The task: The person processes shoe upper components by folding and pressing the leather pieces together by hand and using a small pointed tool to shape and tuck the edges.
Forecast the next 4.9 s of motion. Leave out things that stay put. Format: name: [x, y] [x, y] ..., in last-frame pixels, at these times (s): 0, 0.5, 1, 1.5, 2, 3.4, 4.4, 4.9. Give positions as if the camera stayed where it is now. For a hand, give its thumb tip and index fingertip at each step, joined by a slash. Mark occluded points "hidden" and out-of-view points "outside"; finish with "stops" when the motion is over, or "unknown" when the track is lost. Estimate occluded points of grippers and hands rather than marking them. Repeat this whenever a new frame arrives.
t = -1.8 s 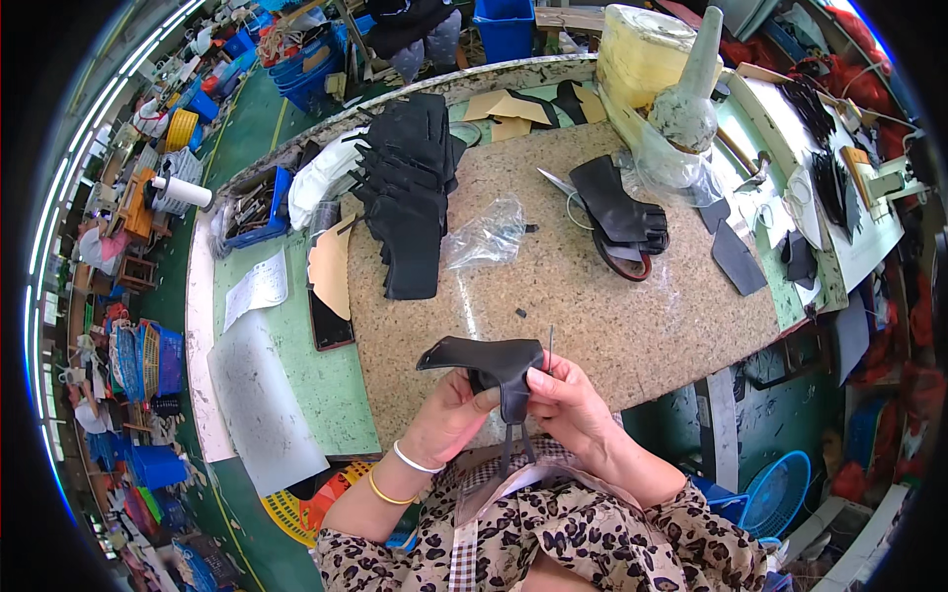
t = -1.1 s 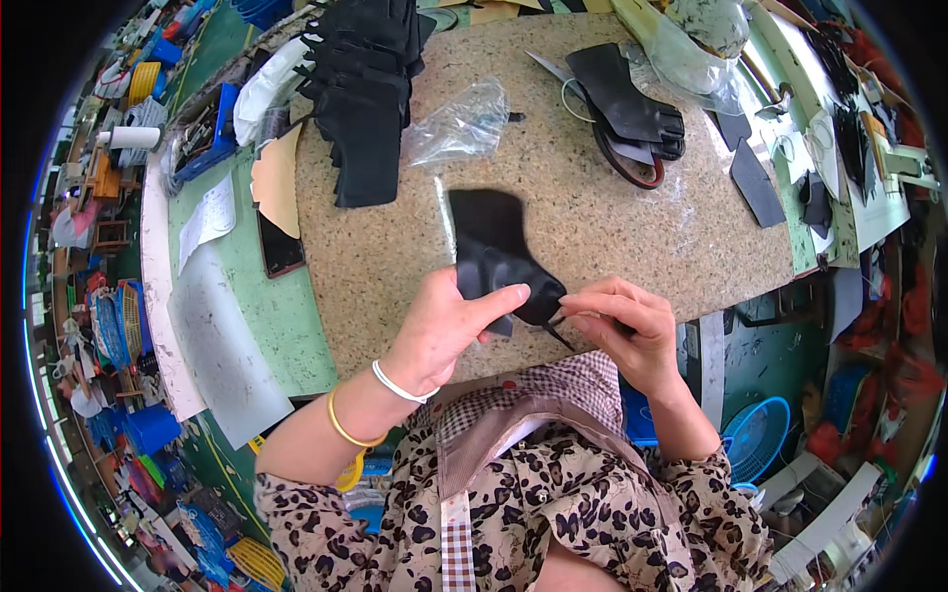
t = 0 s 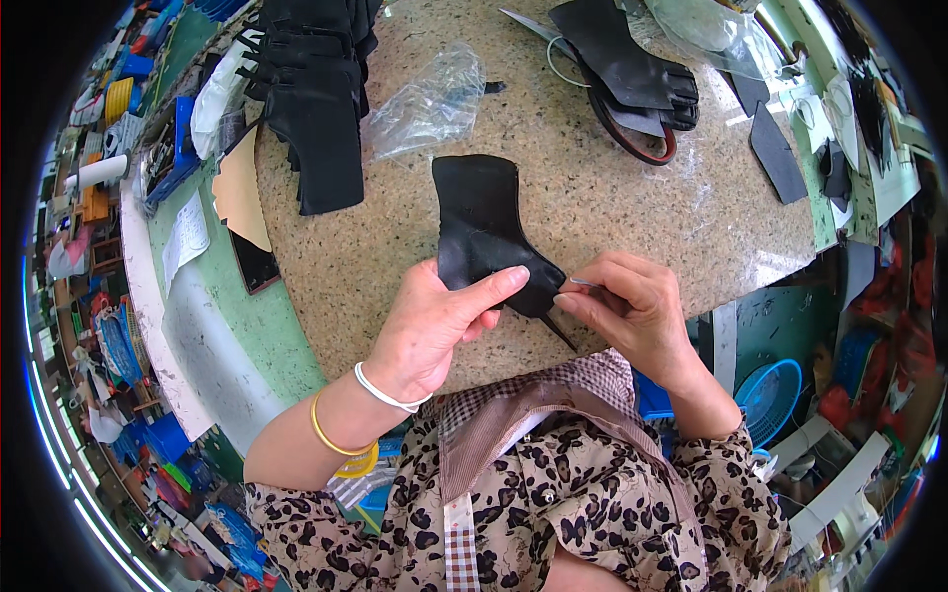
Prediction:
black leather shoe upper: [487, 237] [488, 238] [481, 248] [474, 251] [473, 272] [497, 223] [474, 235] [469, 217]
small pointed metal tool: [597, 292] [582, 289] [571, 299] [570, 295] [569, 297] [570, 308] [556, 312] [549, 297]
left hand: [525, 277]/[512, 281] [531, 287]/[519, 281] [528, 283]/[515, 275] [525, 282]/[510, 274] [522, 287]/[510, 288] [507, 288]/[499, 267] [507, 284]/[495, 266] [487, 301]/[477, 265]
right hand: [568, 303]/[573, 289] [566, 308]/[571, 296] [560, 303]/[563, 266] [561, 296]/[565, 281] [546, 289]/[567, 276] [549, 314]/[559, 302] [543, 307]/[573, 248] [524, 284]/[552, 261]

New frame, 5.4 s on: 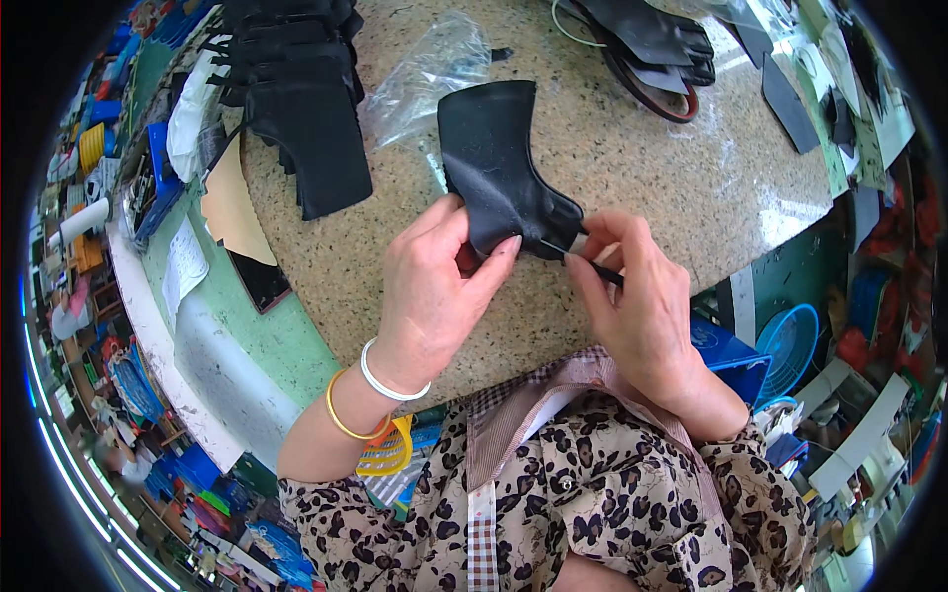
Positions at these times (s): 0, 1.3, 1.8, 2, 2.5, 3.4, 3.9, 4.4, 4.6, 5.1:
black leather shoe upper: [501, 173] [498, 159] [482, 156] [486, 161] [487, 146] [478, 154] [502, 155] [499, 153] [487, 162] [484, 223]
small pointed metal tool: [587, 263] [645, 207] [595, 172] [597, 171] [602, 187] [572, 171] [582, 174] [579, 170] [580, 172] [569, 202]
left hand: [512, 245]/[497, 226] [502, 245]/[500, 214] [494, 234]/[482, 208] [506, 243]/[497, 227] [511, 220]/[504, 208] [503, 240]/[487, 220] [512, 235]/[503, 220] [521, 229]/[505, 219] [538, 211]/[524, 209] [514, 264]/[505, 236]
right hand: [580, 262]/[593, 220] [621, 217]/[625, 180] [585, 177]/[582, 161] [584, 176]/[582, 163] [578, 211]/[575, 156] [543, 179]/[550, 158] [568, 194]/[555, 162] [564, 192]/[562, 148] [569, 196]/[562, 145] [548, 225]/[553, 200]

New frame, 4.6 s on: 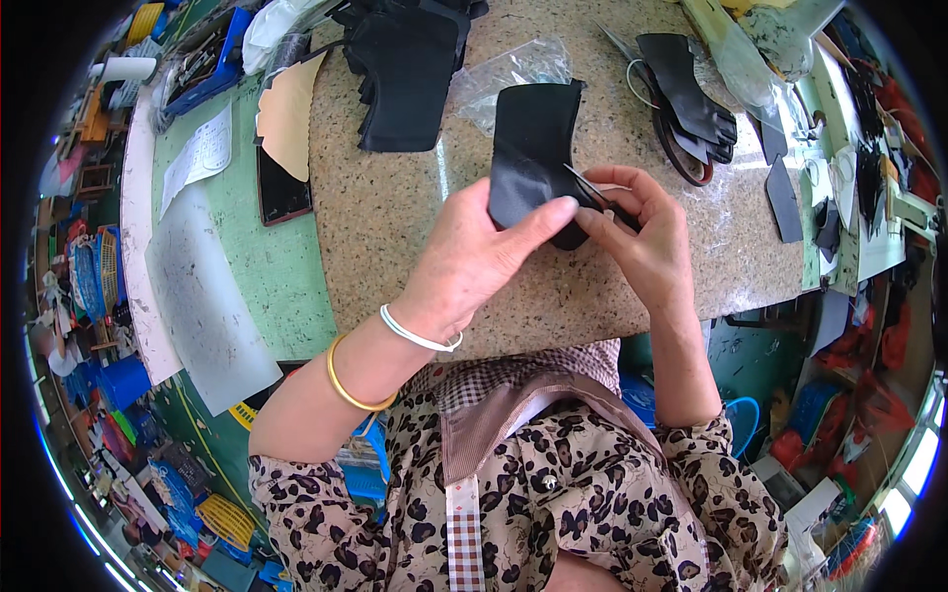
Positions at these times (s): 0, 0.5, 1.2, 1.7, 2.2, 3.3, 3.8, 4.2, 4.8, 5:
black leather shoe upper: [533, 163] [508, 213] [483, 247] [481, 230] [462, 220] [473, 195] [480, 184] [474, 186] stops
small pointed metal tool: [601, 198] [583, 220] [561, 246] [530, 245] [531, 226] [545, 235] [581, 234] [565, 241] hidden hidden
left hand: [567, 211]/[549, 211] [528, 253]/[525, 228] [463, 282]/[492, 271] [474, 274]/[489, 257] [478, 258]/[485, 249] [475, 239]/[475, 213] [479, 222]/[452, 198] [475, 231]/[437, 171] [407, 241]/[441, 219] [417, 237]/[452, 216]
right hand: [587, 214]/[593, 173] [562, 233]/[570, 215] [542, 257]/[543, 237] [523, 264]/[525, 243] [522, 246]/[523, 228] [526, 258]/[530, 218] [559, 244]/[557, 216] [547, 289]/[522, 239] [547, 291]/[526, 238] [538, 285]/[517, 232]

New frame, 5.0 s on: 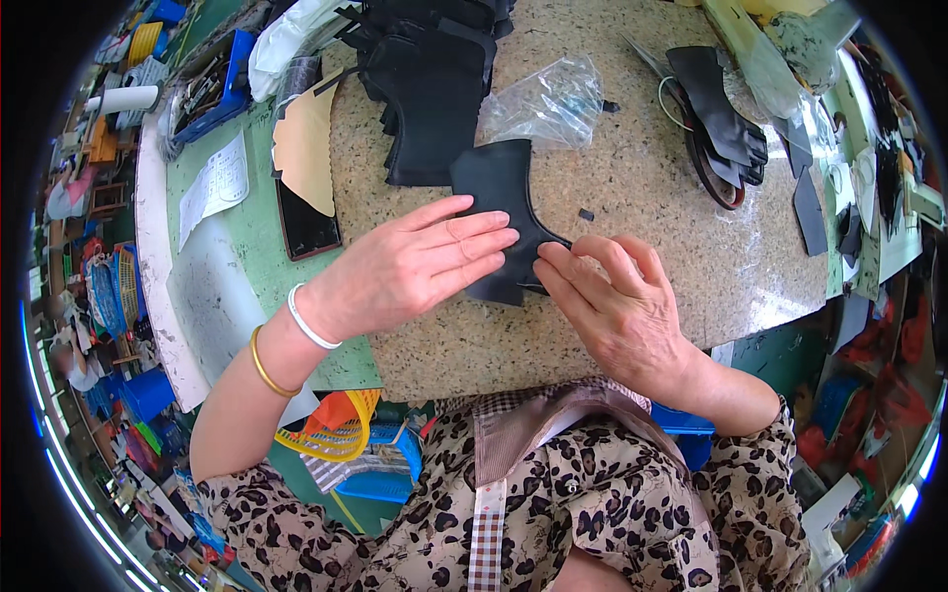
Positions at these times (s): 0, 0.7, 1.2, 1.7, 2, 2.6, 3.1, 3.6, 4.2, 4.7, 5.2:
black leather shoe upper: [504, 215] [506, 220] [507, 214] [695, 111] [706, 96] stops
black leather shoe upper: [430, 118] [430, 118] [430, 118] [430, 118] [432, 117] [585, 233] [560, 224] [627, 282] [607, 297] [527, 446] [542, 411]
small pointed metal tool: hidden hidden [621, 247] [796, 154] [730, 232] [667, 278] [653, 297] [647, 328] [654, 335] [628, 312] hidden
left hand: [454, 270]/[489, 249] [476, 321]/[497, 266] [501, 349]/[524, 250] [425, 87]/[368, 58] [405, 80]/[356, 51] [561, 270]/[562, 232] [543, 254]/[515, 207] [591, 300]/[589, 264] [585, 307]/[568, 284] [565, 258]/[583, 256] [521, 216]/[540, 208]
right hand: [577, 315]/[556, 264] [579, 319]/[561, 277] [598, 256]/[603, 223] [759, 150]/[771, 124] [706, 206]/[694, 189] [631, 273]/[637, 266] [589, 315]/[611, 305] [585, 341]/[607, 267] [598, 383]/[596, 291] [586, 300]/[594, 260] [577, 415]/[582, 358]

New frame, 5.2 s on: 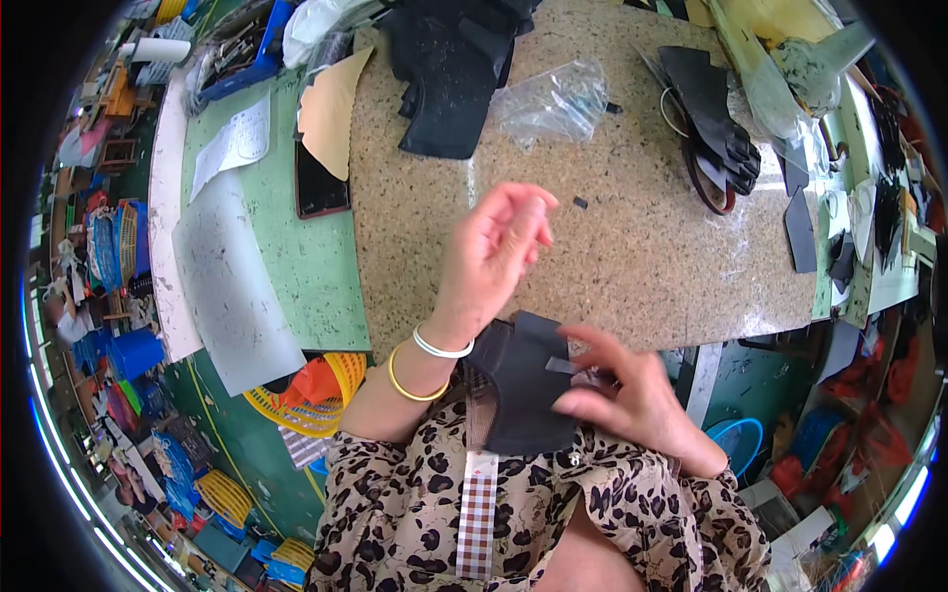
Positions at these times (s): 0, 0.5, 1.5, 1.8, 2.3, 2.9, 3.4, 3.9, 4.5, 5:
black leather shoe upper: [524, 388] [592, 298] [571, 238] [575, 279] [494, 287] [517, 258] [541, 266] [546, 251] [542, 274] [522, 269]
small pointed metal tool: hidden hidden hidden [605, 272] [588, 282] [571, 242] [594, 253] [618, 264] [629, 262] [595, 256]
left hand: [525, 196]/[543, 193] [574, 282]/[576, 235] [540, 262]/[533, 213] [533, 259]/[511, 216] [519, 273]/[523, 242] [535, 316]/[547, 264] [547, 316]/[547, 274] [531, 292]/[534, 249] [529, 280]/[529, 245] [532, 319]/[544, 269]
right hand: [558, 397]/[568, 343] [625, 279]/[584, 240] [604, 252]/[579, 243] [566, 289]/[575, 273] [540, 303]/[552, 258] [567, 248]/[557, 253] [559, 231]/[544, 236] [546, 320]/[552, 257] [552, 285]/[562, 249] [564, 285]/[560, 269]

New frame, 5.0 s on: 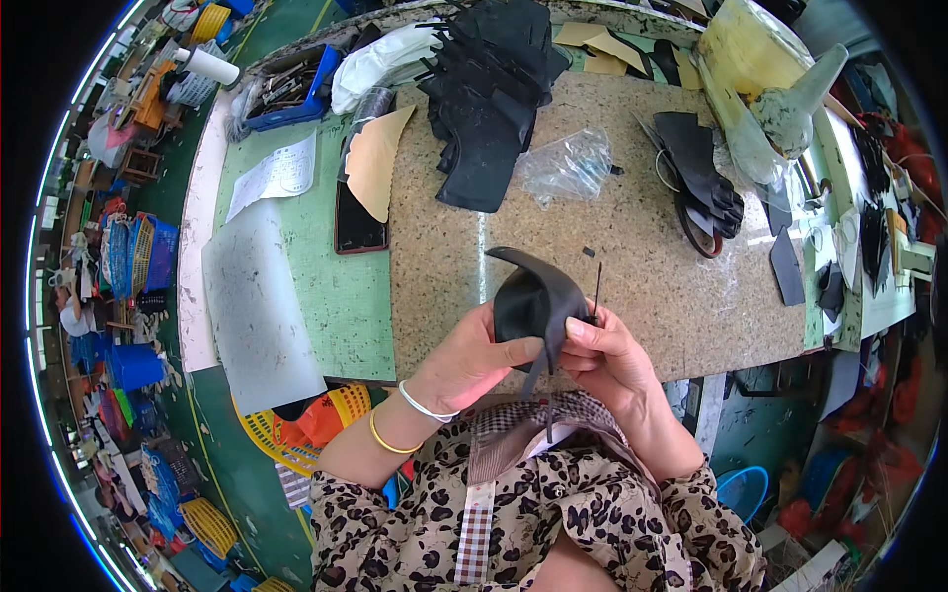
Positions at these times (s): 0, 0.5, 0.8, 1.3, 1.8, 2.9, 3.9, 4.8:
small pointed metal tool: [597, 296] [645, 353] [641, 352] [627, 346] [605, 352] [603, 351] [617, 369] [599, 354]
left hand: [544, 349]/[553, 310] [571, 331]/[562, 327] [571, 338]/[554, 330] [575, 337]/[554, 331] [574, 339]/[557, 333] [567, 342]/[561, 331] [556, 336]/[549, 323] [556, 341]/[547, 325]
right hand: [571, 320]/[567, 309] [608, 346]/[604, 327] [602, 348]/[607, 341] [605, 349]/[613, 337] [601, 360]/[608, 333] [593, 355]/[607, 336] [594, 368]/[592, 347] [584, 355]/[590, 343]

